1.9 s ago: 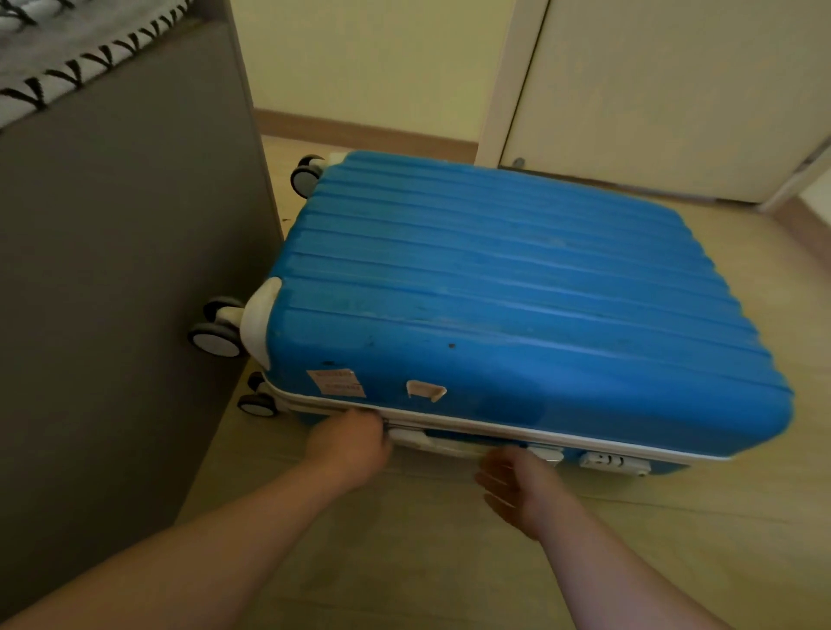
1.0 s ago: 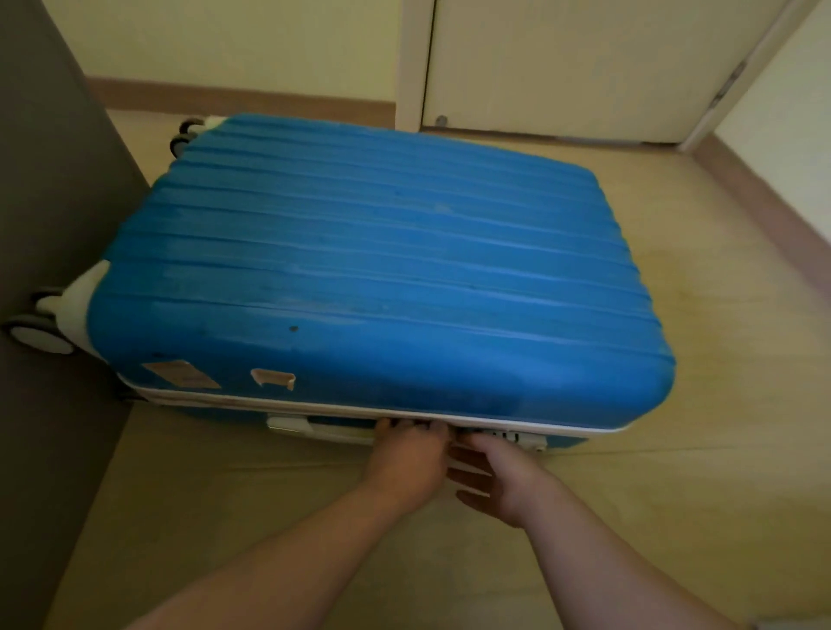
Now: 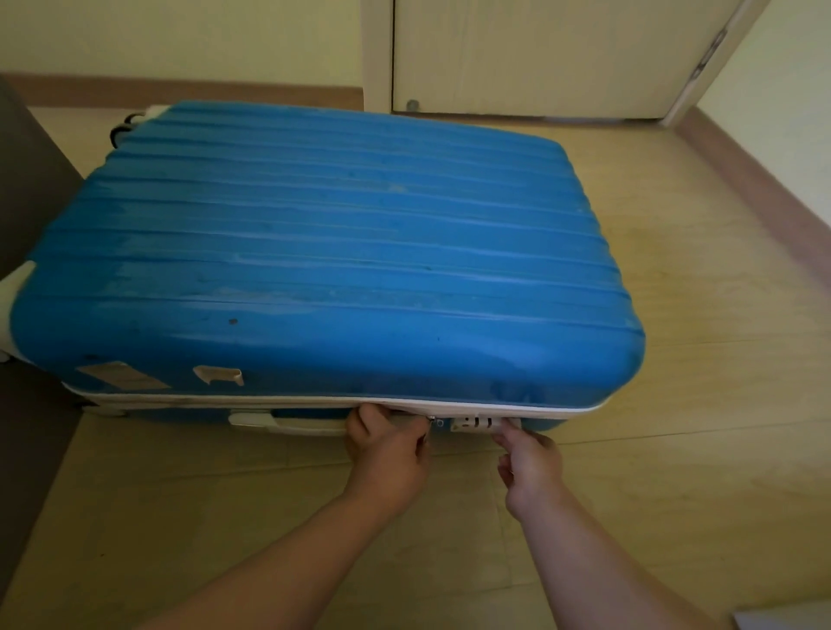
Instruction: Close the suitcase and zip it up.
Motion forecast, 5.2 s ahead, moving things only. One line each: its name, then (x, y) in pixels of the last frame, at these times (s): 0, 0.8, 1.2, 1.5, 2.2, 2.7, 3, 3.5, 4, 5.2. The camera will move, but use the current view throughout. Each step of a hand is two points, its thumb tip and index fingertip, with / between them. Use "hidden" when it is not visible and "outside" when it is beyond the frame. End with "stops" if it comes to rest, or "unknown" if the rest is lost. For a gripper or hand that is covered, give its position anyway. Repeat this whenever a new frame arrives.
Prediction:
blue hard-shell suitcase: (335, 262) (363, 262) (360, 260) (360, 261) (361, 262) (361, 262) (357, 259) (357, 260) (360, 262) (356, 255)
left hand: (426, 433)/(426, 431) (418, 420)/(416, 418) (423, 423)/(418, 420) (418, 420)/(422, 420) (419, 420)/(416, 419) (418, 418)/(417, 418) (424, 419)/(417, 421) (429, 414)/(421, 413) (427, 413)/(418, 414) (417, 423)/(422, 421)
right hand: (495, 417)/(507, 423) (449, 437)/(449, 438) (445, 436)/(444, 435) (445, 435)/(443, 436) (437, 433)/(431, 438) (438, 434)/(436, 439) (436, 434)/(429, 438) (438, 439)/(433, 442) stops

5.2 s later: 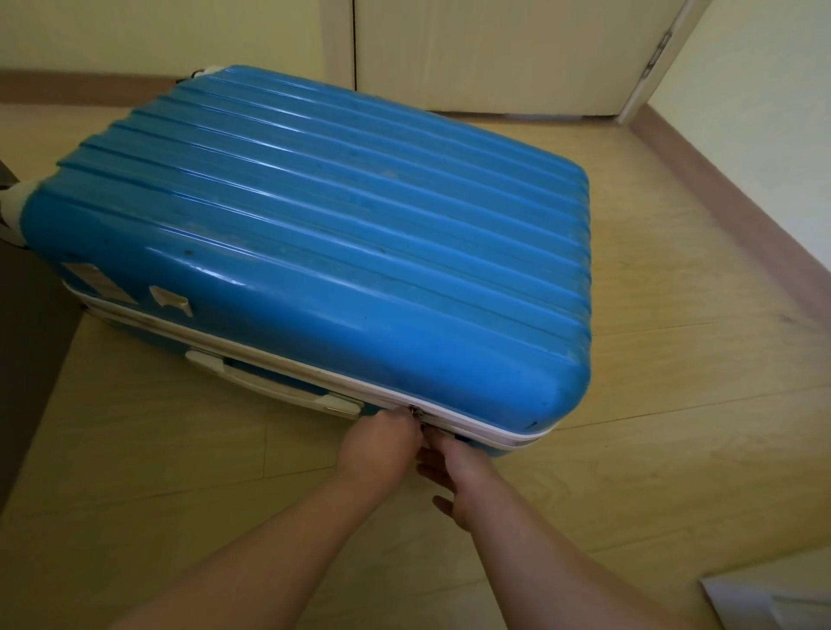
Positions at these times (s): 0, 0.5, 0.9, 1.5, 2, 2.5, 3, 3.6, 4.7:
blue hard-shell suitcase: (325, 253) (326, 253) (327, 254) (325, 249) (324, 250) (327, 254) (317, 272) (320, 269) (311, 276)
left hand: (395, 421)/(400, 418) (418, 418)/(409, 408) (417, 412)/(405, 410) (414, 416)/(405, 424) (421, 412)/(412, 412) (420, 418)/(406, 431) (470, 338)/(476, 327) (460, 371)/(416, 330) (326, 410)/(316, 377)
right hand: (417, 430)/(415, 438) (419, 432)/(414, 432) (418, 430)/(413, 431) (419, 424)/(413, 431) (422, 423)/(417, 432) (502, 423)/(526, 420) (524, 458)/(512, 445) (489, 430)/(470, 430) (439, 424)/(426, 430)

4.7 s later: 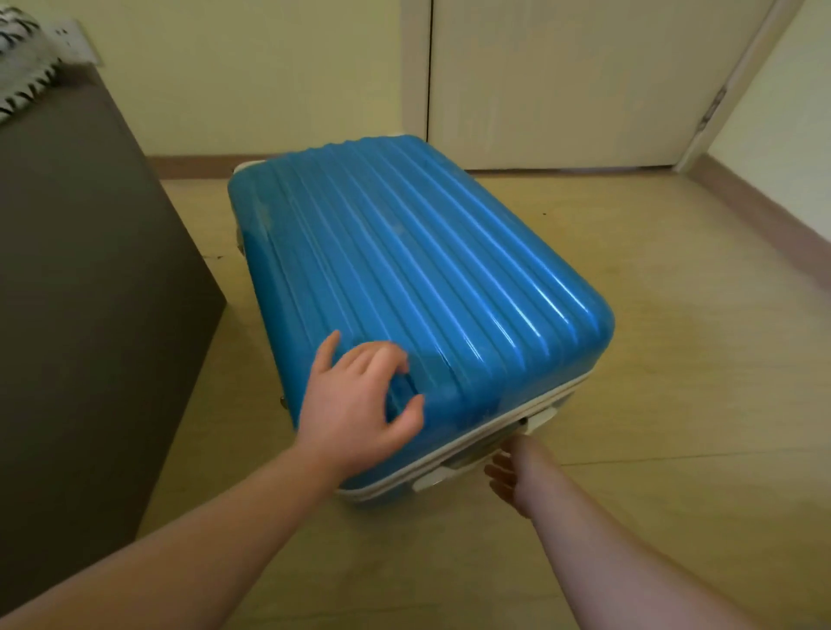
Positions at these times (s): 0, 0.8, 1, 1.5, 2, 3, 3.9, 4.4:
left hand: (424, 402)/(413, 380) (548, 328)/(502, 312) (577, 328)/(550, 280) (570, 308)/(546, 269) (564, 299)/(541, 267) (567, 299)/(544, 266) (568, 371)/(585, 294) (477, 419)/(507, 367)
right hand: (504, 439)/(492, 446) (585, 377)/(574, 368) (589, 380)/(581, 374) (562, 322)/(549, 324) (553, 326)/(546, 328) (595, 358)/(589, 367) (553, 419)/(545, 418) (504, 436)/(491, 433)

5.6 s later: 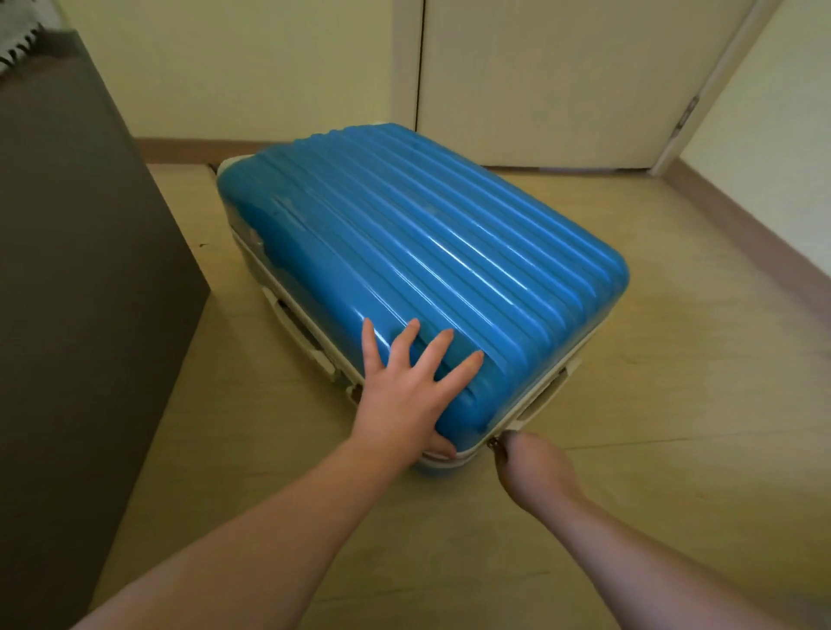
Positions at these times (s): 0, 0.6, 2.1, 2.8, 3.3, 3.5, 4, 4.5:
blue hard-shell suitcase: (418, 286) (423, 287) (429, 281) (428, 278) (429, 273) (428, 274) (431, 271) (433, 268)
left hand: (441, 485)/(462, 365) (471, 419)/(434, 421) (479, 469)/(467, 480) (487, 465)/(487, 457) (450, 393)/(452, 385) (460, 395)/(465, 379) (469, 378)/(469, 383) (502, 373)/(495, 377)
right hand: (499, 439)/(497, 442) (465, 475)/(464, 485) (487, 426)/(468, 438) (504, 424)/(499, 420) (539, 432)/(524, 435) (540, 433)/(523, 439) (554, 434)/(541, 450) (575, 428)/(567, 441)

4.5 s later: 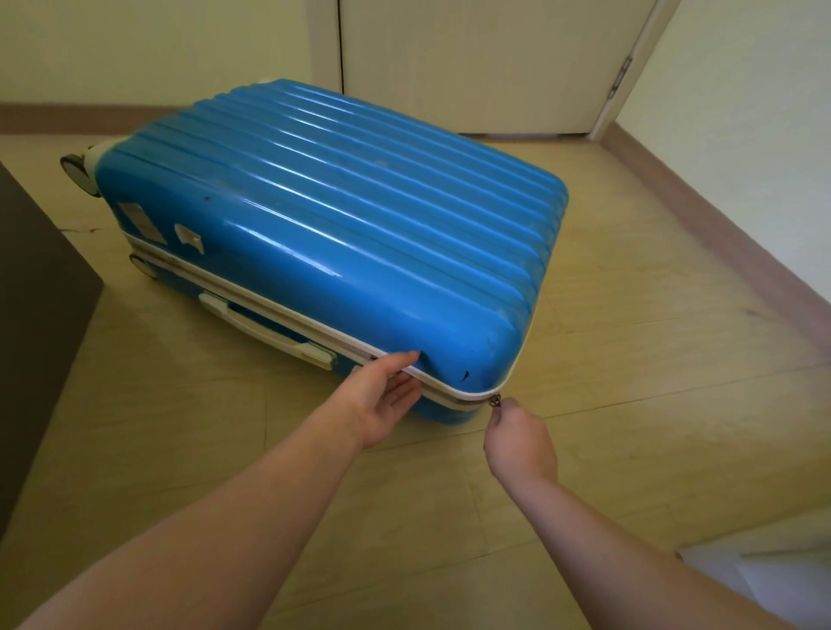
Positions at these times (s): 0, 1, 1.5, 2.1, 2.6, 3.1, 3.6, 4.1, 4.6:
blue hard-shell suitcase: (340, 244) (347, 246) (344, 244) (348, 243) (347, 244) (346, 249) (349, 252) stops
left hand: (421, 356)/(417, 360) (438, 416)/(443, 409) (422, 428)/(424, 411) (432, 412)/(427, 407) (413, 454)/(398, 455) (407, 426)/(392, 447) (395, 434)/(380, 456) (358, 443)/(348, 460) (308, 409)/(296, 430)
right hand: (502, 407)/(495, 420) (441, 421)/(429, 423) (431, 396)/(418, 403) (460, 380)/(424, 391) (456, 386)/(436, 392) (459, 397)/(452, 401) (445, 419)/(442, 422) (450, 373)/(448, 385) (459, 386)/(456, 385)

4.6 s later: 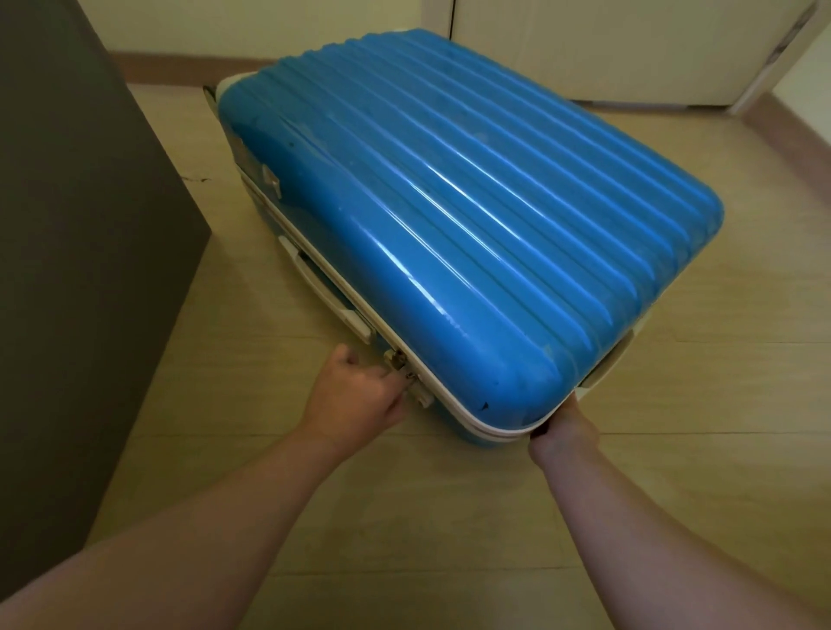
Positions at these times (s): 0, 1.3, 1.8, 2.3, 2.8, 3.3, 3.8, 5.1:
blue hard-shell suitcase: (461, 227) (442, 222) (440, 221) (450, 219) (450, 221) (451, 213) (453, 218) (453, 244)
left hand: (398, 385)/(383, 404) (404, 368)/(400, 366) (409, 370)/(407, 371) (419, 369)/(411, 381) (412, 376)/(413, 372) (421, 370)/(419, 365) (426, 383)/(429, 389) (281, 427)/(293, 420)
right hand: (553, 384)/(546, 382) (528, 426)/(513, 424) (494, 434)/(503, 431) (419, 375)/(416, 387) (420, 378)/(415, 376) (425, 374)/(420, 376) (435, 377)/(430, 380) (528, 385)/(488, 407)

